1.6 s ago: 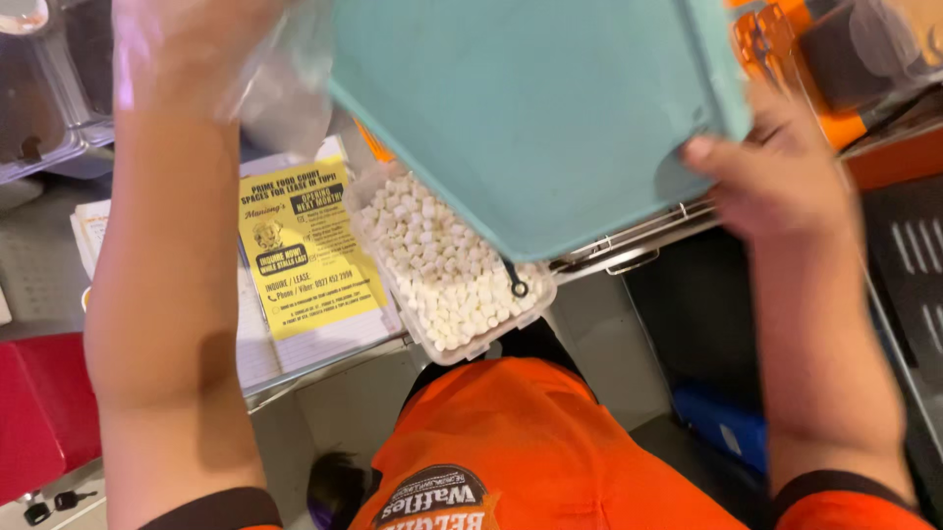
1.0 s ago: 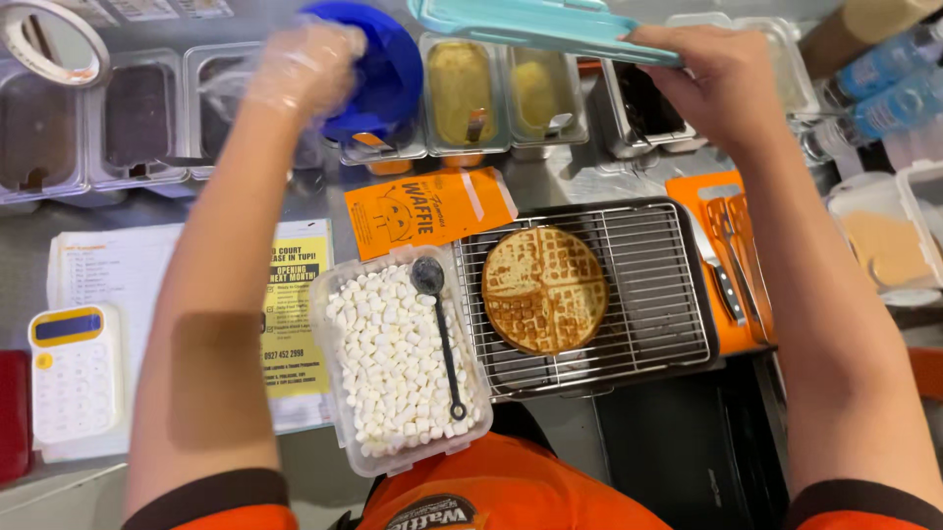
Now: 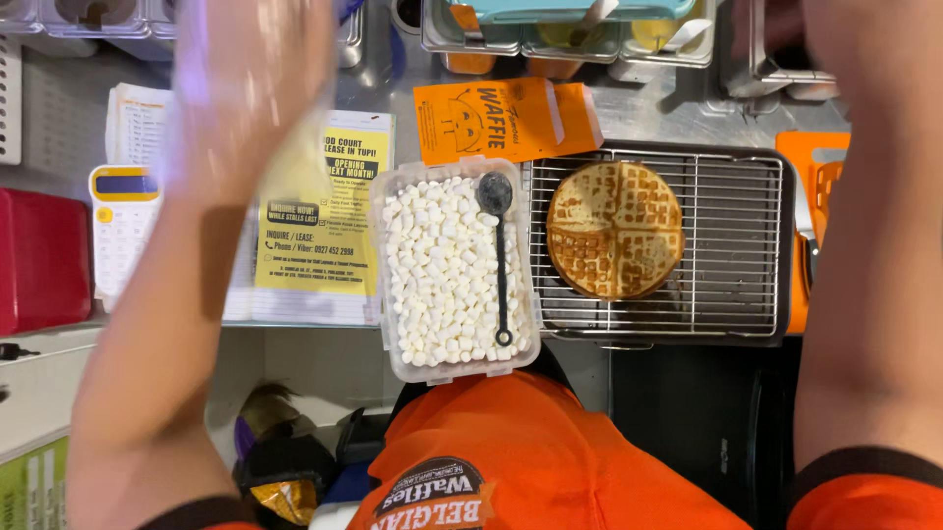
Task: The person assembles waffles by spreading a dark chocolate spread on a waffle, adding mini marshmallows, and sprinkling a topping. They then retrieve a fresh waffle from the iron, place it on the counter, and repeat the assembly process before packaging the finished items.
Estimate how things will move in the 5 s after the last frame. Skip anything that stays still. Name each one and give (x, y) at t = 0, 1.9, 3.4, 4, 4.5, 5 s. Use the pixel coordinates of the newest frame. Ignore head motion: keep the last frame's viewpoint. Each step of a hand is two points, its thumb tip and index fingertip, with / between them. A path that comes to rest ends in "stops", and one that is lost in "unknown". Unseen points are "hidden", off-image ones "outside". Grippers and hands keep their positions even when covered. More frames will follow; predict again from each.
jar with round blue lid: (346, 9) outside outside stops
round waffle: (614, 230) (614, 230) (628, 243) (666, 232) (641, 230) (630, 213)
metal tongs: (869, 226) (869, 226) (636, 284) (680, 282) (661, 299) (824, 246)
black tray with wire rack: (659, 243) (659, 243) (659, 243) (633, 211) (626, 214) (626, 214)
left hand: (294, 40)/(277, 13) outside (703, 184)/(698, 160) (617, 329)/(654, 254) (655, 205)/(655, 159) (670, 178)/(689, 158)
right hand: outside outside (643, 330)/(646, 322) (686, 329)/(688, 320) (688, 351)/(683, 340) (830, 283)/(868, 270)

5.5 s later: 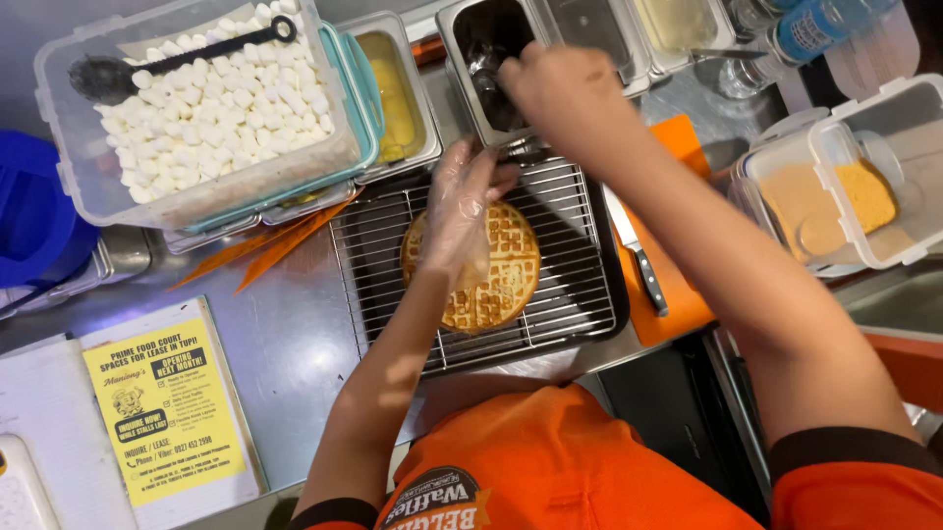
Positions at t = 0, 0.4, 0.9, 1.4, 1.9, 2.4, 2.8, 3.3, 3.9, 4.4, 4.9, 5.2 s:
metal spreading spatula: hidden (578, 93) (554, 80) (581, 50) (582, 172) (565, 301) (530, 276) (530, 266) (517, 330) (553, 315) (569, 319) (533, 259)
left hand: (492, 152)/(484, 131) (492, 131)/(477, 116) (489, 136)/(475, 121) (477, 170)/(468, 140) (438, 250)/(429, 200) (450, 245)/(449, 204) stops
right hand: (547, 97)/(529, 78) (540, 17)/(541, 19) (577, 62)/(573, 55) (647, 31)/(633, 37) (648, 190)/(640, 191) (610, 345)/(605, 328) (571, 314)/(558, 293) (573, 305)/(559, 286) (561, 361)/(543, 339) (605, 352)/(587, 329) (618, 372)/(604, 346) (583, 296)/(556, 273)

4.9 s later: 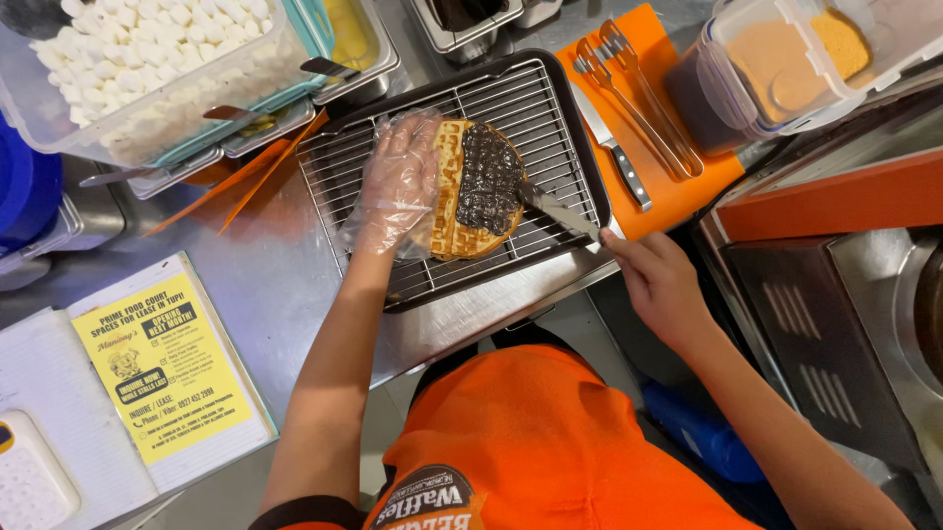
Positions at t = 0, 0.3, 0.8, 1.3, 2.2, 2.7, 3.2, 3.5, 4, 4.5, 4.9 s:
metal spreading spatula: (564, 215) (522, 161) (503, 266) (548, 271) outside outside outside outside (534, 228) (516, 263) (509, 265)
left hand: (435, 153)/(436, 115) (435, 155)/(437, 117) (435, 155)/(439, 118) (436, 155)/(438, 117) (450, 91)/(440, 58) (467, 42)/(461, 26) (460, 47)/(456, 46) (451, 57)/(441, 35) (442, 157)/(429, 115) stops
right hand: (620, 260)/(602, 233) (576, 193)/(546, 168) (554, 298)/(536, 277) (595, 294)/(589, 288) outside outside outside outside (599, 245)/(588, 233) (568, 304)/(555, 280) (565, 308)/(543, 280)

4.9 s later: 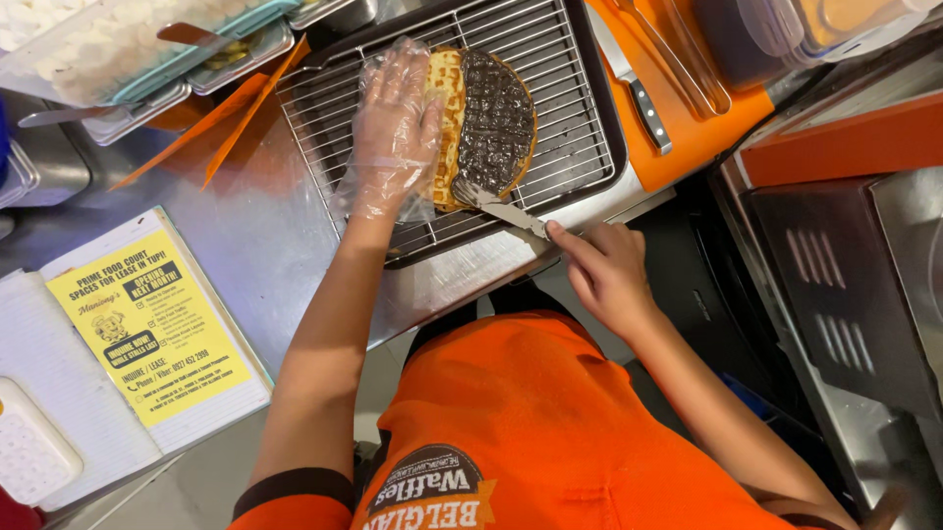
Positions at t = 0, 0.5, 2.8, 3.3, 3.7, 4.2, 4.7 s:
metal spreading spatula: (513, 215) (535, 183) hidden hidden hidden hidden hidden
left hand: (439, 99)/(421, 49) (436, 98)/(418, 46) (191, 223)/(170, 176) outside outside outside outside
right hand: (573, 259)/(550, 229) (589, 250)/(574, 208) outside unknown

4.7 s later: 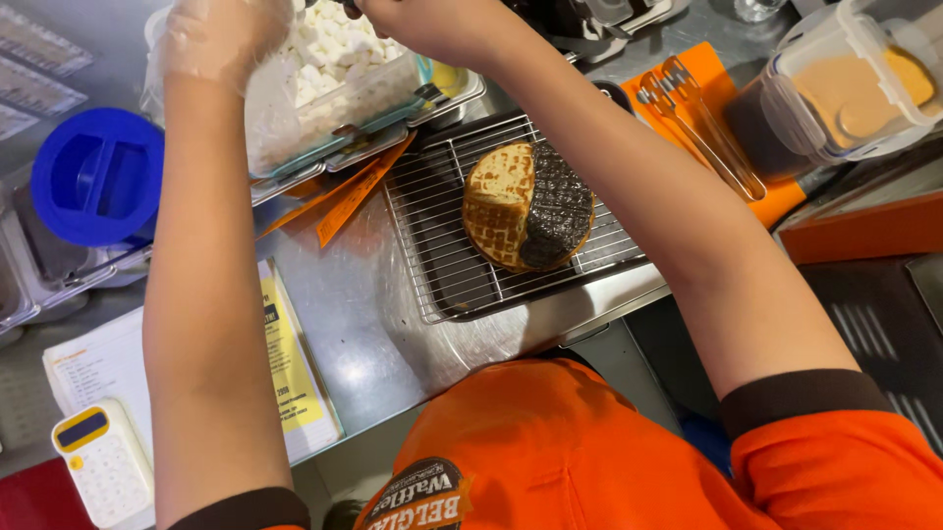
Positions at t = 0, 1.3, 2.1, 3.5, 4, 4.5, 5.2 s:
black plastic scoop spoon: (352, 7) (580, 197) (588, 196) hidden (329, 19) (377, 51) (572, 251)
left hand: outside/(259, 0) (548, 233)/(544, 192) (533, 177)/(528, 164) unknown
right hand: outside/(365, 10) (608, 234)/(610, 220) (619, 238)/(618, 226) unknown

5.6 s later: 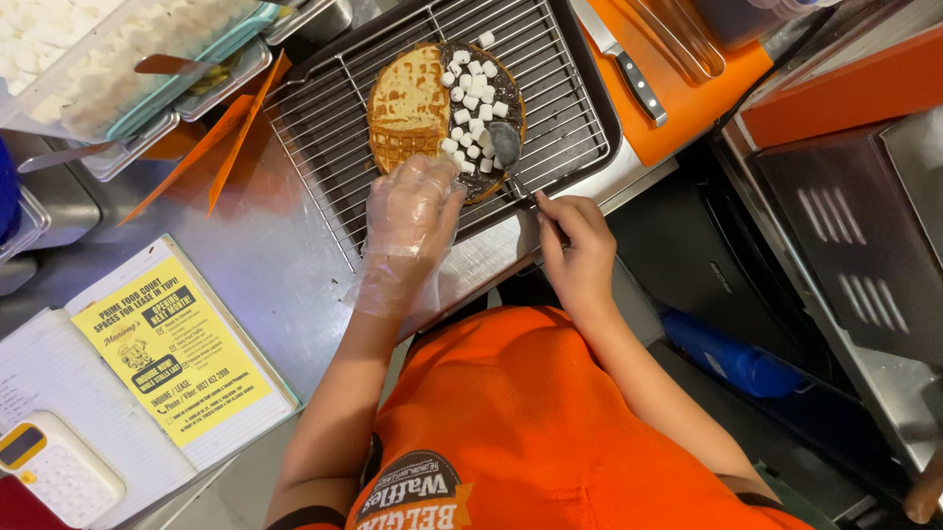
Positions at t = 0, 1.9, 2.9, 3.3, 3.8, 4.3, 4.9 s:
black plastic scoop spoon: (519, 174) hidden (533, 136) (503, 174) (507, 167) (508, 154) (510, 119)
left hand: (461, 189)/(456, 163) outside (456, 167)/(459, 141) (465, 208)/(460, 173) (475, 216)/(467, 197) (447, 187)/(435, 170) (419, 93)/(418, 71)
right hand: (541, 216)/(540, 195) outside (562, 186)/(557, 161) (535, 219)/(527, 194) (532, 209)/(529, 194) (536, 202)/(532, 184) (542, 167)/(537, 149)

